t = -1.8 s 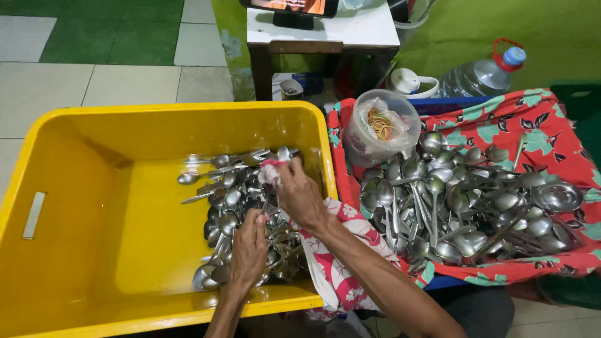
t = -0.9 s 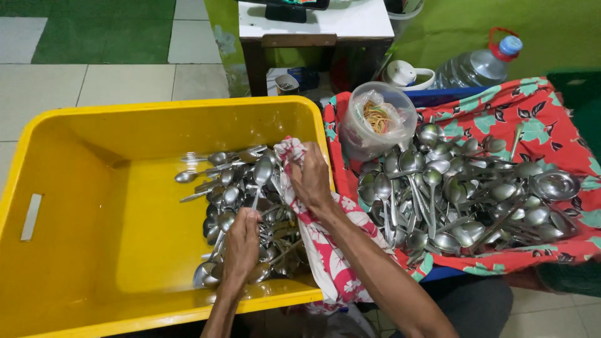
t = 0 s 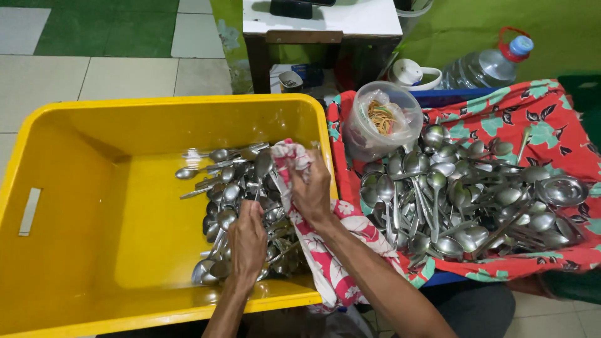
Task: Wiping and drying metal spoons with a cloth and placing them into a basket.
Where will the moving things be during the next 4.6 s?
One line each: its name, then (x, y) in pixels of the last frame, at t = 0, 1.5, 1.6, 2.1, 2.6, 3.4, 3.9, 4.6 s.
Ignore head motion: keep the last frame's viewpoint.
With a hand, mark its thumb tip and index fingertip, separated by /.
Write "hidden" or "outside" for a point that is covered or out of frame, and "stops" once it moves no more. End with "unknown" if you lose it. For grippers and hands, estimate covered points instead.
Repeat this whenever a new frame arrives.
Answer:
pink and white floral cloth: (324, 244) (305, 236) (305, 238) (307, 230) (314, 237) (320, 238) (318, 251) (315, 249)
metal spoon: (260, 183) (231, 168) (220, 167) (238, 160) (303, 152) (297, 145) (240, 177) (229, 175)
left hand: (255, 208)/(261, 212) (259, 193)/(257, 201) (254, 191)/(249, 201) (240, 186)/(258, 199) (273, 199)/(273, 185) (308, 239)/(315, 247) (221, 149)/(250, 143) (227, 179)/(238, 172)
right hand: (287, 161)/(290, 154) (286, 173)/(292, 156) (279, 169)/(280, 164) (306, 155)/(291, 151) (306, 150)/(293, 161) (293, 154)/(281, 154) (256, 200)/(270, 214) (276, 176)/(272, 174)

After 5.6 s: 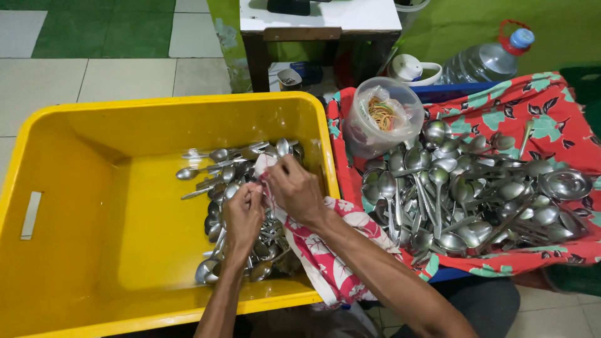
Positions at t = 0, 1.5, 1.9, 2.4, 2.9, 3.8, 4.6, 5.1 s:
pink and white floral cloth: (317, 249) (313, 248) (314, 247) (328, 241) (307, 246) (310, 260) (323, 262) (331, 256)
metal spoon: (258, 183) (273, 212) (249, 207) (225, 188) (239, 204) (235, 194) (293, 157) hidden
left hand: (257, 191)/(264, 192) (246, 157)/(263, 147) (226, 161)/(239, 151) (193, 162)/(213, 161) (218, 155)/(241, 151) (206, 158)/(221, 163) (229, 112)/(244, 107) (260, 178)/(262, 174)
right hand: (270, 173)/(273, 173) (257, 189)/(258, 198) (272, 175)/(269, 175) (258, 213)/(243, 194) (262, 182)/(266, 168) (259, 222)/(253, 224) (264, 233)/(264, 235) (262, 249)/(264, 254)

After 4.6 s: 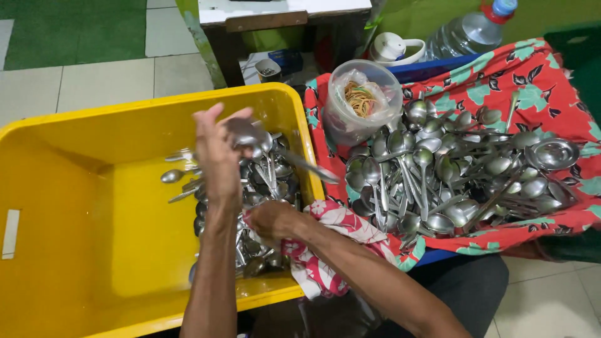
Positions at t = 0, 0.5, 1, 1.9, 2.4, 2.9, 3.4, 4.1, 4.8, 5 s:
pink and white floral cloth: (319, 253) (327, 247) (328, 248) (300, 243) (306, 240) (303, 230) (300, 227) (306, 244) (299, 234) (298, 235)
metal spoon: hidden hidden hidden (224, 167) (244, 185) (246, 176) (262, 177) (245, 183) (265, 173) (271, 184)
left hand: (201, 108)/(221, 100) (252, 172)/(254, 168) (258, 189)/(259, 169) (214, 196)/(223, 196) (242, 201)/(249, 206) (236, 203)/(244, 210) (253, 203)/(265, 212) (243, 204)/(256, 211) (259, 201)/(272, 212) (238, 188)/(245, 200)
right hand: (258, 228)/(259, 230) (256, 244)/(259, 250) (259, 246)/(263, 248) (252, 203)/(251, 197) (257, 168)/(256, 164) (276, 144)/(276, 144) (279, 138)/(261, 134) (249, 158)/(247, 145) (246, 178)/(251, 178) (259, 158)/(260, 179)

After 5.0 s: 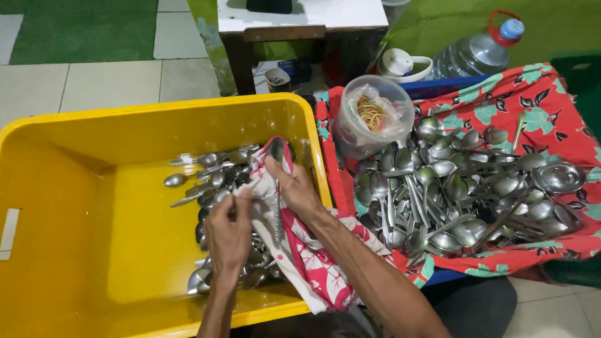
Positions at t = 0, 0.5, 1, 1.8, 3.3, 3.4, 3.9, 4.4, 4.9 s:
pink and white floral cloth: (302, 239) (316, 233) (306, 234) (298, 233) (308, 267) (303, 268) (308, 253) (316, 255) (307, 249)
metal spoon: (277, 188) (302, 149) (287, 165) (274, 161) (202, 188) (212, 179) (236, 181) (239, 194) (257, 186)
left hand: (244, 191)/(250, 203) (299, 227)/(291, 207) (282, 215)/(284, 211) (271, 214)/(275, 207) (179, 160)/(185, 154) (221, 179)/(231, 167) (234, 195)/(243, 180) (243, 207)/(245, 192) (264, 211)/(259, 186)
right hand: (266, 161)/(267, 182) (299, 134)/(296, 160) (288, 144)/(275, 140) (291, 163)/(280, 149) (240, 212)/(250, 233) (239, 203)/(248, 226) (258, 183)/(251, 162) (257, 177)/(249, 170) (260, 172)/(255, 152)

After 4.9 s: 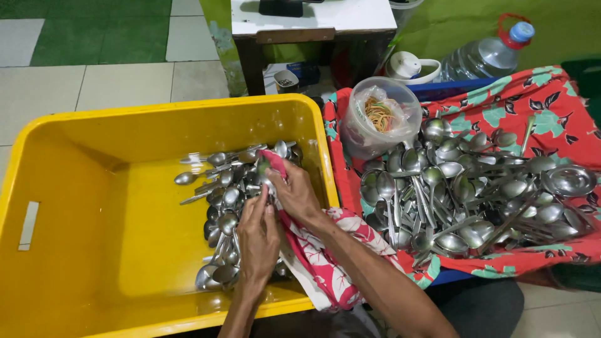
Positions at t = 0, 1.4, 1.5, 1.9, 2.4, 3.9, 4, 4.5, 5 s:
pink and white floral cloth: (312, 249) (330, 262) (330, 260) (322, 267) (325, 265) (320, 253) (318, 251) (314, 242) (318, 254)
metal spoon: (264, 186) (361, 138) hidden hidden hidden hidden hidden hidden hidden
left hand: (270, 211)/(265, 186) (324, 138)/(285, 93) (332, 155)/(320, 119) (264, 174)/(257, 184) (269, 186)/(267, 191) (252, 206)/(261, 214) (251, 206)/(262, 213) (242, 206)/(257, 206) (244, 204)/(255, 210)
right hand: (268, 172)/(263, 153) (246, 250)/(255, 250) (255, 252)/(256, 250) (257, 284)/(258, 274) (267, 286)/(251, 279) (272, 167)/(271, 165) (273, 167)/(272, 164) (287, 153)/(285, 144) (260, 173)/(251, 169)

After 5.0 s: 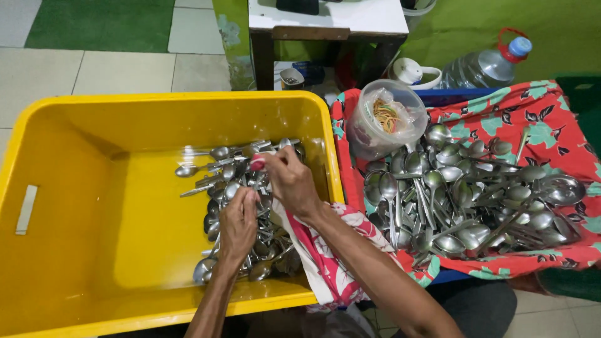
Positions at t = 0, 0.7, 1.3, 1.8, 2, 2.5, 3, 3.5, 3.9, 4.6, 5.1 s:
pink and white floral cloth: (321, 246) (310, 239) (323, 255) (315, 240) (313, 241) (318, 242) (321, 251) (302, 224) (308, 225) (304, 228) (314, 247)
metal spoon: (254, 182) (265, 181) (255, 168) (258, 169) (271, 171) (263, 202) (214, 187) (251, 214) (257, 200) (229, 196) (258, 180)
left hand: (248, 194)/(259, 201) (258, 197)/(266, 199) (246, 190)/(259, 197) (246, 193)/(260, 193) (266, 194)/(266, 182) (237, 155)/(256, 145) (167, 155)/(192, 145) (222, 160)/(242, 176) (271, 175)/(260, 192) (187, 158)/(215, 176) (242, 163)/(256, 183)
right hand: (267, 163)/(258, 159) (269, 161)/(269, 143) (265, 180)/(255, 172) (282, 148)/(280, 139) (278, 160)/(275, 157) (283, 163)/(273, 160) (252, 212)/(237, 208) (304, 151)/(298, 145) (303, 159)/(304, 145) (284, 188)/(288, 178) (266, 190)/(268, 200)

